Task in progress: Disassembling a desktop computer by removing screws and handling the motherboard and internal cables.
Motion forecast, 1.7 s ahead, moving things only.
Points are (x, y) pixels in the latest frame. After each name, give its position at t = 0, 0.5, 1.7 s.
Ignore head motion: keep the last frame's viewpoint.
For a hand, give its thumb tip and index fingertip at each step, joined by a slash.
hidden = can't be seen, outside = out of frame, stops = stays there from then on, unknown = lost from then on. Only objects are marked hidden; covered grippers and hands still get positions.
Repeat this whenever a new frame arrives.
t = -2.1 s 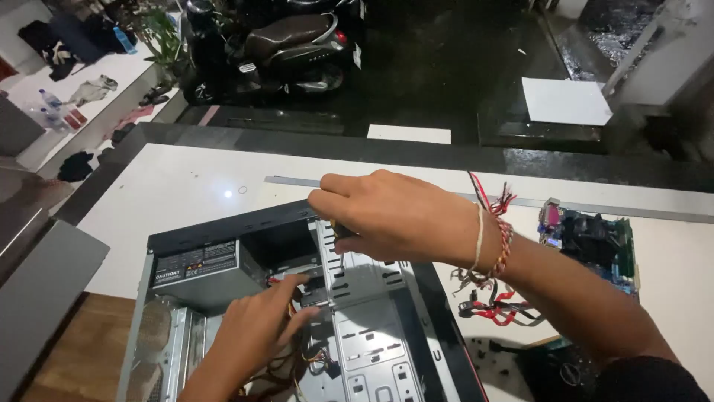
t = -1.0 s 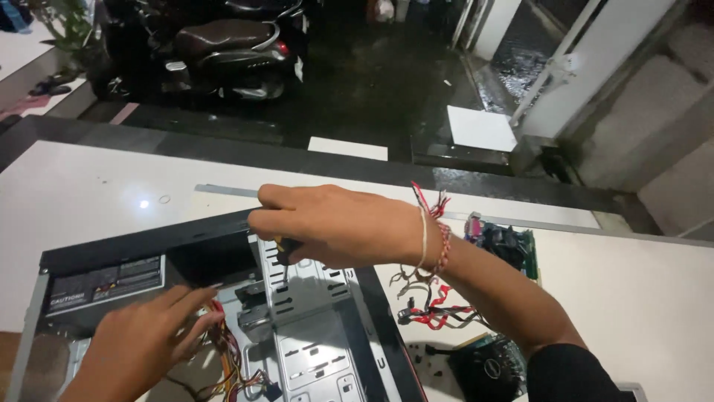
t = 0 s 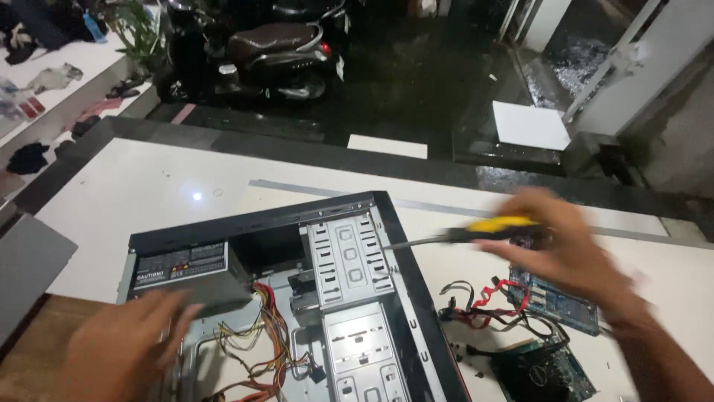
yellow and black screwdriver: (474, 231) (663, 376) outside
left hand: (195, 312)/(177, 313) (181, 345)/(170, 318) (176, 334)/(165, 315)
right hand: (486, 253)/(490, 218) (678, 395)/(696, 389) outside

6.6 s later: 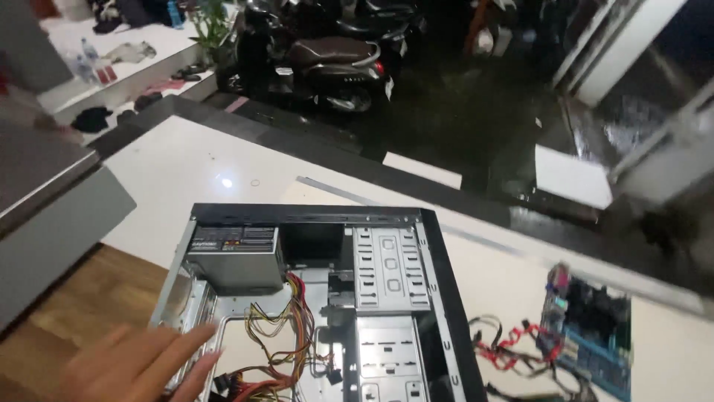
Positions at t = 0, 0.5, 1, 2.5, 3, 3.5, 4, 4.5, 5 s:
open black computer case: (316, 352) (317, 348) (301, 353) (300, 346) (307, 343) (317, 354) (315, 349) (305, 350) (304, 342)
left hand: (210, 351)/(208, 325) outside/(140, 354) outside/(125, 378) outside/(108, 390) outside/(111, 390) (173, 338)/(161, 336) (208, 280)/(178, 259) (169, 293)/(168, 293) (195, 280)/(183, 269)

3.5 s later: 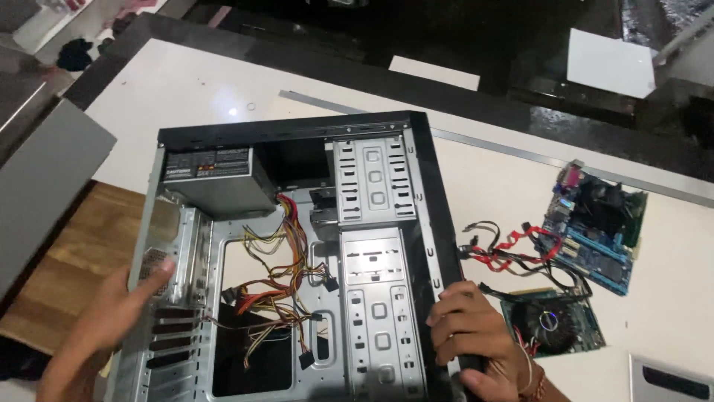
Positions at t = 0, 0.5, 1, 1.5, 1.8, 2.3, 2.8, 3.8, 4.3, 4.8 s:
open black computer case: (296, 268) (295, 264) (289, 265) (287, 258) (285, 254) (290, 261) (295, 262) hidden hidden (289, 266)
multicolored power supply cable bundle: (282, 257) (282, 257) (282, 257) (282, 257) (282, 257) (282, 257) (287, 245) (300, 194) (299, 198) (296, 205)
left hand: (161, 262)/(157, 260) (175, 206)/(147, 188) (154, 221)/(157, 221) (170, 208)/(162, 198) (165, 215)/(166, 208) (226, 259)/(246, 246) (276, 256)/(290, 249) (325, 170)/(330, 166) (340, 190)/(358, 181) (342, 187)/(348, 192)
right hand: (464, 365)/(441, 367) (420, 318)/(467, 234) (415, 310)/(453, 232) (422, 318)/(454, 234) (416, 313)/(454, 235) (424, 321)/(458, 236) (433, 314)/(461, 236) unknown

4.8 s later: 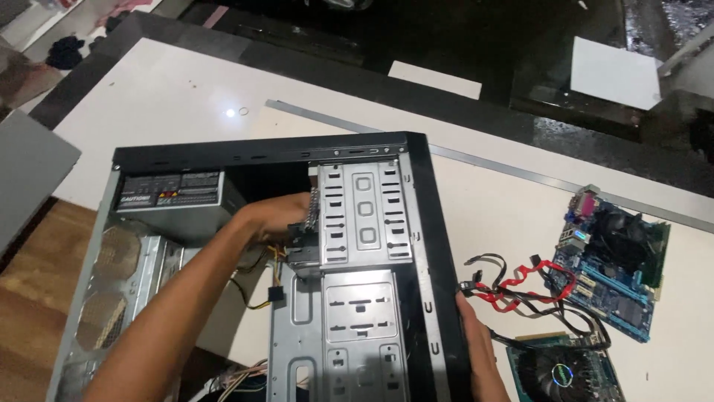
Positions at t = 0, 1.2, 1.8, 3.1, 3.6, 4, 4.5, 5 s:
open black computer case: (266, 310) (261, 312) (262, 316) (259, 325) (262, 315) stops
left hand: (327, 226)/(335, 230) (308, 212)/(307, 203) (267, 246)/(283, 215) (312, 222)/(321, 228) (253, 236)/(271, 220) (269, 227)/(279, 217) (296, 200)/(323, 206) (214, 309)/(252, 289)
right hand: outside/(397, 331) (422, 394)/(460, 294) outside/(461, 294) (412, 400)/(458, 294) stops

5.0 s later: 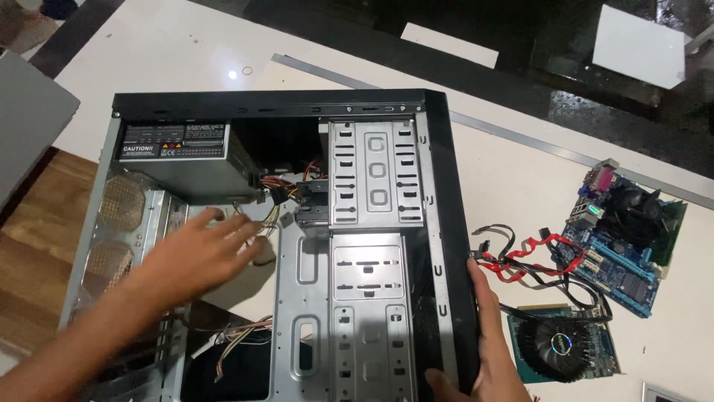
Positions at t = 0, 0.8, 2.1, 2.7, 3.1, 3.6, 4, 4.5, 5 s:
multicolored power supply cable bundle: (273, 195) (270, 196) (266, 198) (264, 195) (267, 197) (268, 194) (266, 194) (269, 175) (303, 187)
left hand: (222, 260)/(260, 243) (209, 264)/(254, 237) (199, 248)/(224, 224) (209, 220)/(205, 219) (207, 251)/(248, 225) (198, 253)/(223, 232) (151, 236)/(187, 203) (269, 152)/(245, 126) (327, 169)/(333, 170)
right hand: (420, 355)/(470, 258) (429, 363)/(470, 255) (424, 359)/(471, 255) (428, 367)/(441, 289) (427, 368)/(434, 303) (435, 361)/(436, 302) (431, 361)/(439, 302) (427, 367)/(436, 300) (440, 362)/(435, 303)

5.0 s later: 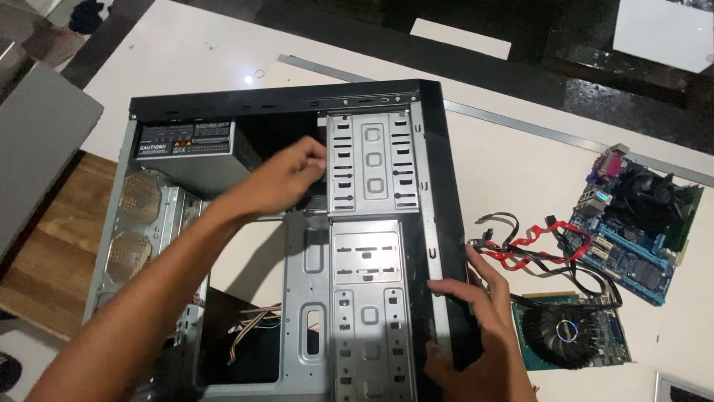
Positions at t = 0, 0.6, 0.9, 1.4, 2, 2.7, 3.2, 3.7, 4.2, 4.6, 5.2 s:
open black computer case: (281, 257) (279, 252) (279, 243) (276, 240) (279, 240) (283, 236) (281, 234) (278, 237) (276, 250) (273, 251) (263, 237)
multicolored power supply cable bundle: (303, 179) (299, 175) (302, 167) (288, 176) (302, 159) (289, 163) (297, 156) (297, 154) (301, 159) (284, 157) (278, 161)
left hand: (324, 160)/(330, 162) (287, 183)/(302, 153) (264, 184)/(297, 157) (254, 185)/(271, 178) (299, 172)/(318, 157) (295, 183)/(275, 153) (307, 198)/(318, 164) (311, 216)/(301, 163) (311, 221)/(304, 159) (314, 221)/(316, 159) (144, 275)/(115, 231)
right hand: (433, 341)/(427, 285) (435, 340)/(426, 287) (428, 334)/(426, 285) (426, 330)/(427, 285) (422, 327)/(427, 285) (439, 294)/(428, 284) (436, 295)/(425, 285) (466, 294)/(439, 295) (428, 332)/(441, 288) (426, 328)/(431, 280) (422, 261)/(419, 272)

